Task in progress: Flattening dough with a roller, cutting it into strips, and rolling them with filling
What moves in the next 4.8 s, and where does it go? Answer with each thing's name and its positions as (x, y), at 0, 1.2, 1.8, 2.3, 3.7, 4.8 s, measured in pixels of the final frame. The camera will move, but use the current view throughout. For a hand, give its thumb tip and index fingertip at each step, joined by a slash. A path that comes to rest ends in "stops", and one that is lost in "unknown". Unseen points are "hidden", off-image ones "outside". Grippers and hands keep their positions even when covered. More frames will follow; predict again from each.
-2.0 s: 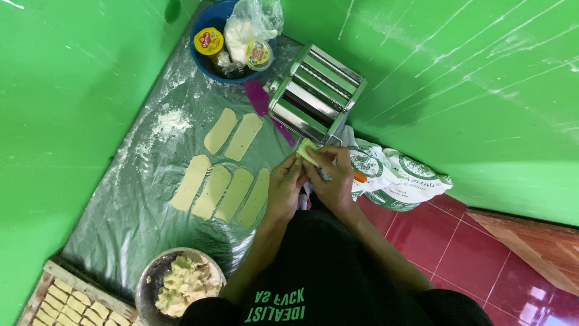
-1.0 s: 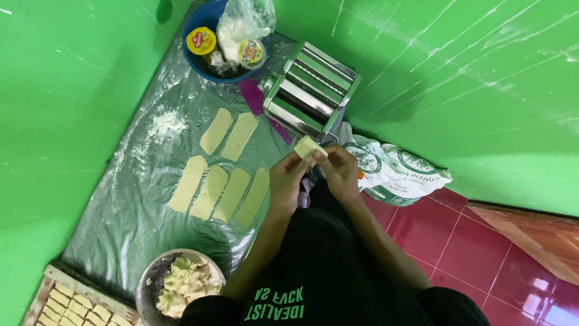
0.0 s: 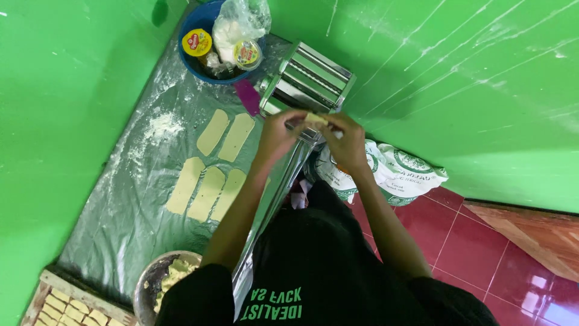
pale yellow dough piece: (316, 120) (310, 113) (310, 113) (311, 116) (309, 118) (305, 115)
pasta machine crank with orange handle: (340, 168) hidden (345, 181) (382, 150) (362, 162) (331, 173)
left hand: (311, 126)/(308, 115) (306, 118)/(311, 102) (314, 118)/(315, 109) (315, 121)/(312, 102) (301, 101)/(291, 112) (300, 115)/(284, 112)
right hand: (318, 126)/(321, 116) (323, 132)/(330, 119) (331, 189)/(341, 190) (366, 159)/(372, 161) (351, 174)/(358, 180) (323, 173)/(332, 181)

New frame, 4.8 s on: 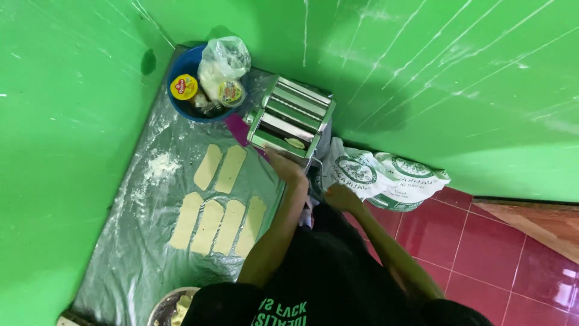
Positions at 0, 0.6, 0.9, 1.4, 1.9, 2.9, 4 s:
pale yellow dough piece: (295, 143) (292, 169) (290, 174) (271, 189) (302, 183) (288, 180) (242, 187)
pasta machine crank with orange handle: (329, 193) (370, 173) (356, 150) (356, 163) (348, 161) stops
left hand: (290, 144)/(275, 142) (289, 171)/(284, 172) (288, 179)/(282, 178) (267, 188)/(266, 186) (285, 188)/(285, 187) (254, 186)/(263, 186) (232, 205)/(234, 208)
right hand: (323, 192)/(333, 198) (359, 179)/(362, 174) (350, 153)/(357, 155) (343, 174)/(345, 171) (331, 160)/(322, 169) (311, 158)/(309, 168) (242, 164)/(257, 165)

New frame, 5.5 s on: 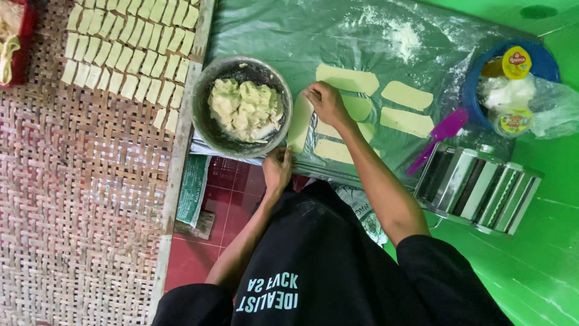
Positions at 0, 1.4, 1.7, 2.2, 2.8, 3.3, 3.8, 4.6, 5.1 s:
pale yellow dough piece: (299, 122) (354, 82) (357, 68) (356, 63) (359, 65) (353, 64) stops
purple plastic spatula: (439, 137) (439, 137) (439, 137) (439, 137) (439, 137) (439, 137) (439, 137) (466, 150) (448, 167)
left hand: (290, 148)/(291, 154) (334, 87)/(329, 87) (331, 63)/(326, 66) (332, 49)/(331, 45) (339, 55)/(344, 43) (361, 73)/(346, 42) (371, 117)/(378, 100) (388, 199)/(400, 174) (383, 204)/(393, 180)
right hand: (304, 92)/(308, 92) (385, 81)/(381, 73) (399, 65)/(394, 56) (396, 63)/(397, 56) (404, 64)/(405, 56) (368, 73)/(384, 51) (430, 120)/(444, 105) (425, 184)/(441, 174) (409, 197)/(430, 186)

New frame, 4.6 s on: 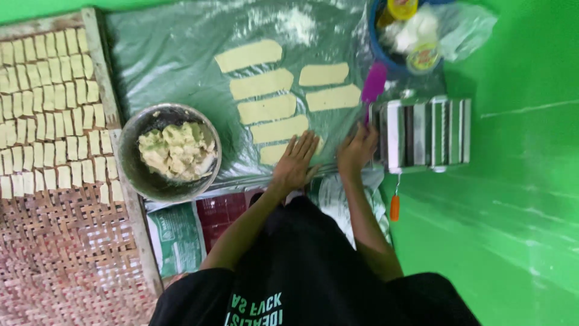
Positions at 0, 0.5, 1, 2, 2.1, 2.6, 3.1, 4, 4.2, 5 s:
purple plastic spatula: (371, 92) (366, 115) (360, 129) (322, 157) (322, 161) (319, 152) (322, 153) (322, 157) (319, 147) (324, 147)
left hand: (321, 165)/(319, 137) (319, 171)/(316, 145) (320, 176)/(319, 149) (319, 171)/(315, 143) stops
right hand: (351, 138)/(358, 123) (344, 156)/(356, 138) (352, 163)/(363, 156) (329, 189)/(329, 178) (327, 186)/(327, 173) (320, 184)/(322, 178) (323, 185)/(326, 184) (322, 188)/(323, 188) (317, 177)/(320, 177) (326, 178)/(327, 179)

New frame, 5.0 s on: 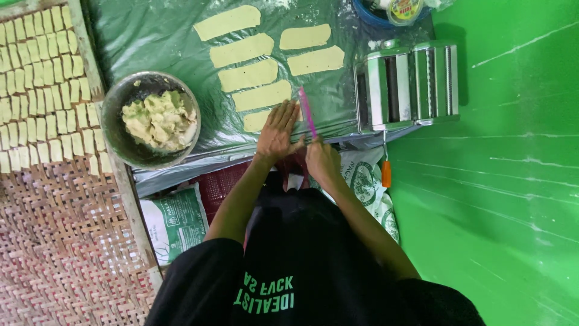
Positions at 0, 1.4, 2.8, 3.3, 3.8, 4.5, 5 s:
purple plastic spatula: (308, 112) (329, 113) (299, 113) (298, 114) (298, 116) (303, 130) (298, 121)
left hand: (304, 136)/(299, 106) (262, 101)/(262, 99) (288, 114)/(289, 100) (292, 114)/(291, 98) (292, 117)/(291, 101) (291, 116)/(290, 100) (287, 117)/(285, 105)
right hand: (310, 145)/(313, 148) (328, 154)/(326, 156) (305, 146)/(309, 141) (303, 142)/(309, 143) (301, 143)/(307, 147) (303, 156)/(311, 162) (299, 148)/(305, 154)

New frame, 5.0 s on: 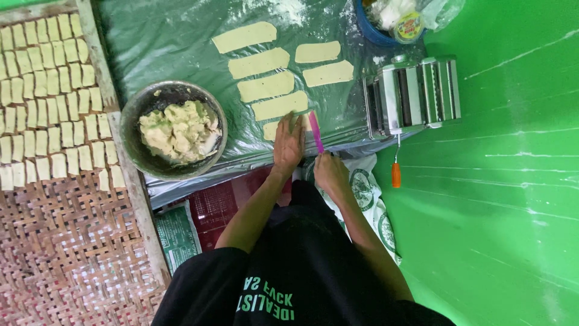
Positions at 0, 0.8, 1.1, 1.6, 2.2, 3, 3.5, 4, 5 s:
purple plastic spatula: (316, 132) (307, 129) (309, 128) (308, 128) (309, 134) (310, 134) (310, 133) (309, 127) (300, 131)
right hand: (318, 158)/(321, 163) (313, 155)/(318, 158) (315, 153)/(317, 157) (313, 153)/(316, 157) (314, 159)/(318, 166) (313, 159)/(317, 164) (313, 159)/(316, 165) (314, 153)/(316, 156) (302, 157)/(306, 163)

